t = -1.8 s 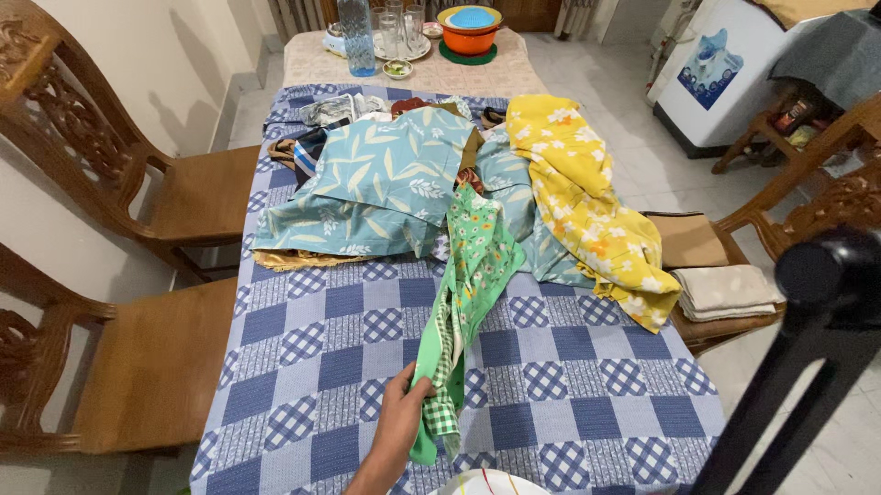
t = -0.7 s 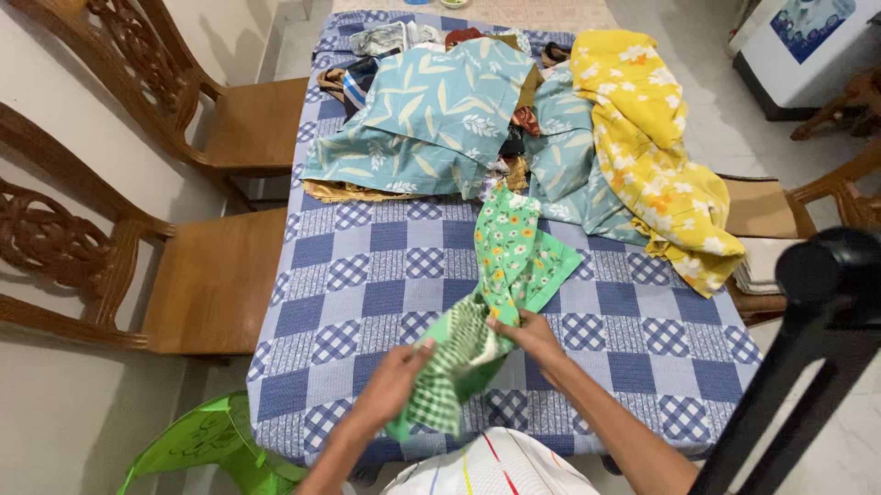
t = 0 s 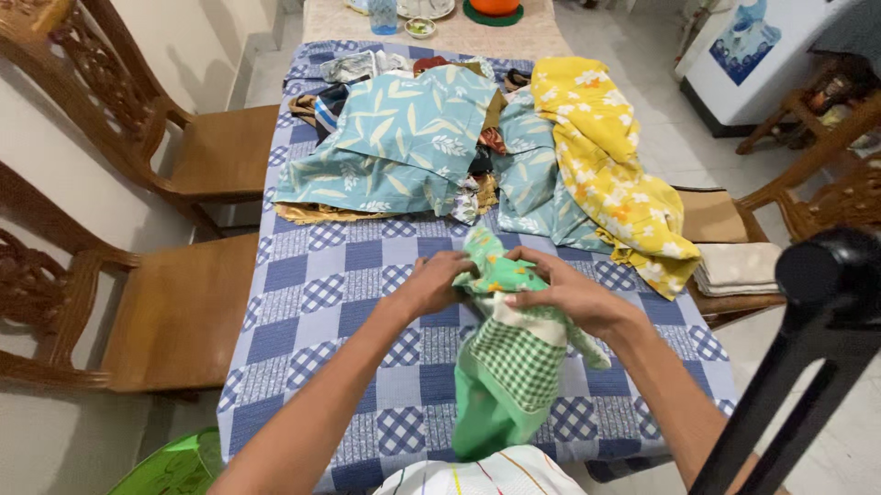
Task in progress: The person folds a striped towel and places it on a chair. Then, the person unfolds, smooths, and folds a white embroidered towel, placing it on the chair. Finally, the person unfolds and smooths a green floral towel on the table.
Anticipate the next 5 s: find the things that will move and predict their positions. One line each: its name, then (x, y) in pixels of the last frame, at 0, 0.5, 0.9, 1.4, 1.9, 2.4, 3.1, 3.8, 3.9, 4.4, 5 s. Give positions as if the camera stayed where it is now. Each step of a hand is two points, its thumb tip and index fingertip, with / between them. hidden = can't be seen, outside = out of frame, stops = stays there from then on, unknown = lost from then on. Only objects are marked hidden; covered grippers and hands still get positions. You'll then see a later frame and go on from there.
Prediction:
green floral towel: (512, 337) (522, 310) (513, 268) (489, 252) (477, 184) (501, 182) (478, 344) stops
left hand: (463, 303)/(472, 279) (413, 227)/(411, 212) (412, 217)/(385, 190) (342, 182)/(342, 182) (315, 69)/(317, 66) (282, 162)/(277, 159) (337, 445)/(360, 422) (345, 445)/(320, 443) (345, 442)/(313, 445) (332, 449)/(321, 455) (345, 328)/(342, 332)
right hand: (508, 305)/(496, 266) (600, 280)/(587, 259) (633, 212)/(620, 200) (632, 181)/(621, 168) (658, 126)/(661, 114) (706, 145)/(697, 146) (643, 428)/(629, 418) (661, 451)/(648, 429) (653, 441)/(664, 426) (648, 433)/(661, 426) (607, 329)/(609, 332)

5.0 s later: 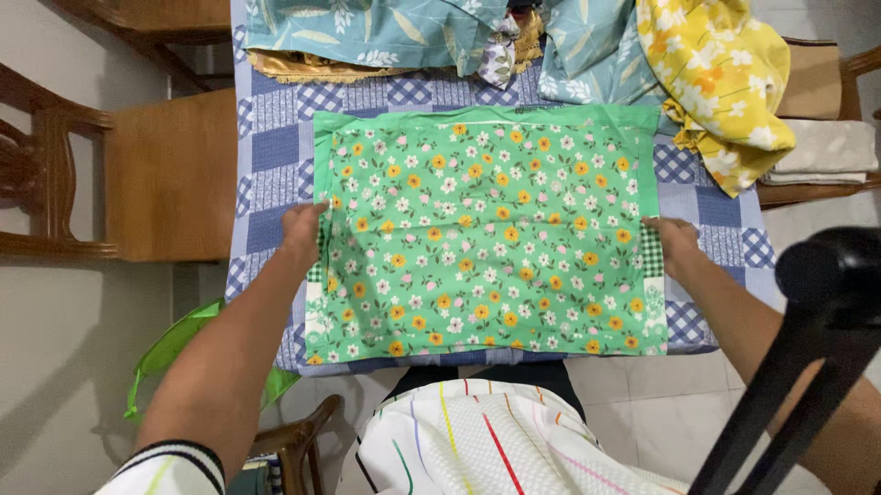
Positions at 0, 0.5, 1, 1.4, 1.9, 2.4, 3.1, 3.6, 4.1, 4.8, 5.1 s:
green floral towel: (486, 234) (486, 235) (482, 224) (482, 217) (480, 200) (474, 205) (480, 198) (482, 198) (481, 195) (484, 202) (488, 211)
left hand: (327, 203)/(324, 205) (330, 143)/(319, 147) (315, 110)/(315, 116) (310, 107)/(307, 102) (444, 152)/(442, 119) (436, 135)/(427, 106) (394, 122)/(379, 97) (413, 131)/(399, 105) (457, 163)/(449, 135) (409, 169)/(380, 139) (383, 177)/(358, 146)
right hand: (643, 220)/(643, 222) (637, 167)/(637, 154) (647, 123)/(643, 116) (643, 122)/(640, 113) (482, 137)/(482, 117) (480, 133)/(491, 104) (566, 111)/(595, 90) (575, 120)/(601, 93) (469, 167)/(480, 139) (573, 152)/(601, 132) (599, 159)/(624, 139)

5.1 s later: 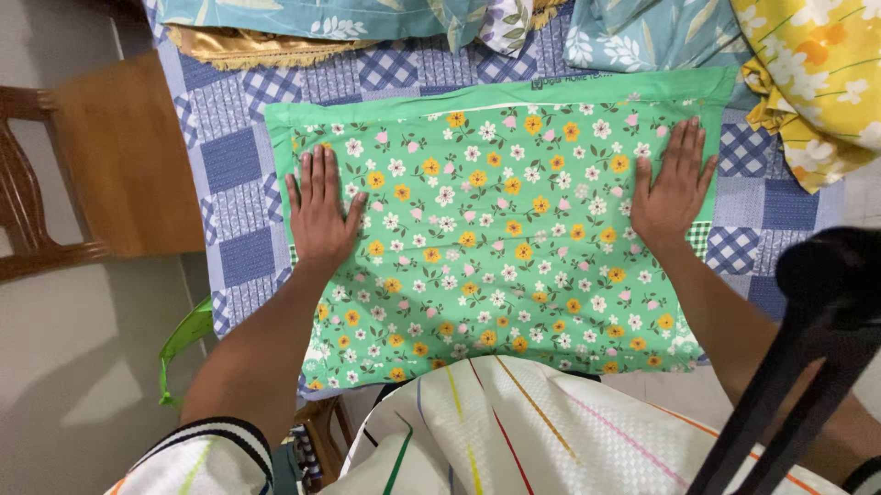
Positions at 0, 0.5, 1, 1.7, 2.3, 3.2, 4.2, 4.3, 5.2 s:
left hand: (363, 192)/(326, 149) (482, 239)/(471, 198) (455, 258)/(431, 214) (374, 263)/(335, 225) (497, 262)/(478, 214) (470, 366)/(470, 319) (473, 363)/(485, 343) (480, 334)/(489, 302) (403, 314)/(358, 282)
right hand: (643, 157)/(683, 122) (493, 234)/(505, 196) (522, 248)/(546, 206) (638, 248)/(677, 215) (508, 269)/(536, 213) (522, 339)/(539, 289) (515, 359)/(509, 337) (508, 336)/(505, 310) (603, 309)/(642, 274)

